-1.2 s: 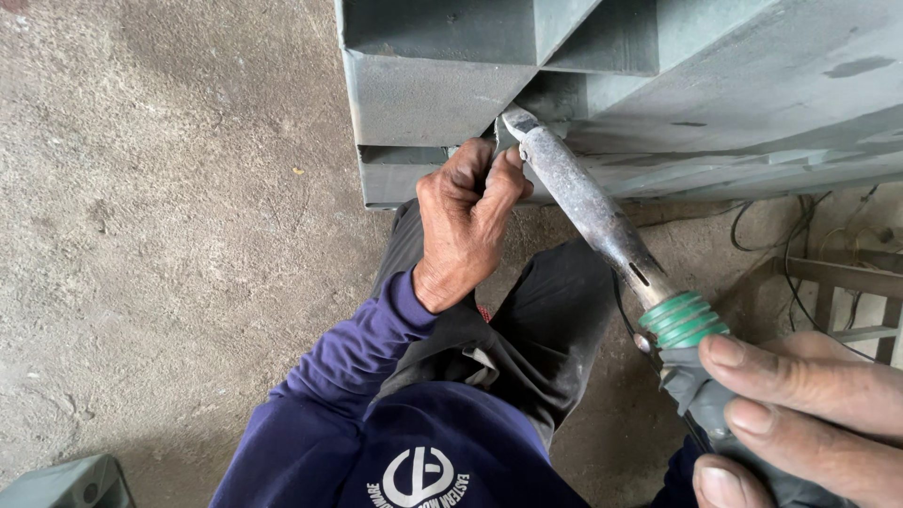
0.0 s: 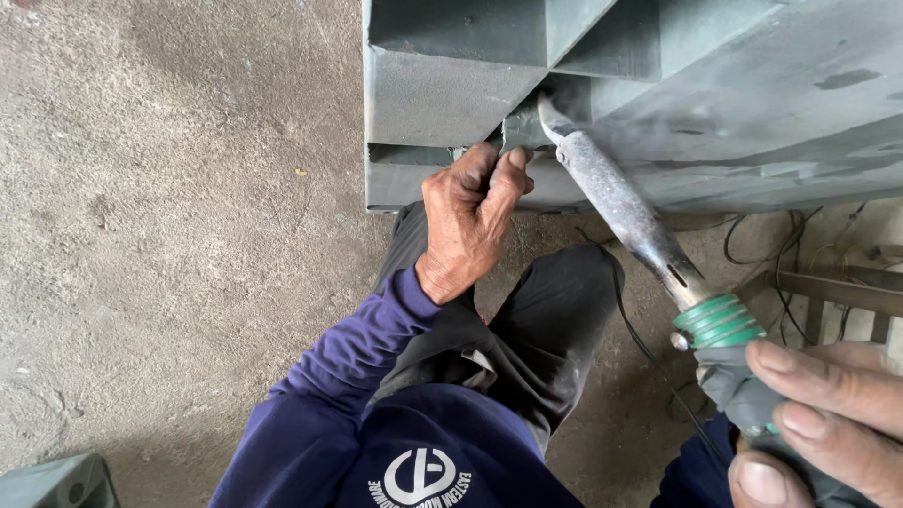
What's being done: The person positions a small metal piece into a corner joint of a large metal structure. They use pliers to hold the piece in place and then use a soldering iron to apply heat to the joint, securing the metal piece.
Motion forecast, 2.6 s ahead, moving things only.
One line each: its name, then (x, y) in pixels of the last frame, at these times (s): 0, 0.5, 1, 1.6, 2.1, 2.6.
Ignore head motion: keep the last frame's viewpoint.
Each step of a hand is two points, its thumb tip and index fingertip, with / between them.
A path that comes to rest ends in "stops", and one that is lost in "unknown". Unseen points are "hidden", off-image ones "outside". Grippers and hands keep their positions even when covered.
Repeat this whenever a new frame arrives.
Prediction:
soldering iron with green and grey handle: (687, 292) (654, 292) (721, 272) (593, 406) (532, 279) outside
left hand: (520, 155)/(519, 178) (523, 157)/(520, 179) (520, 160)/(512, 171) (593, 497)/(631, 422) (617, 404)/(637, 364) outside
right hand: (740, 447)/(793, 404) (689, 439)/(746, 392) (765, 423)/(789, 367) outside/(718, 507) (644, 446)/(653, 428) outside

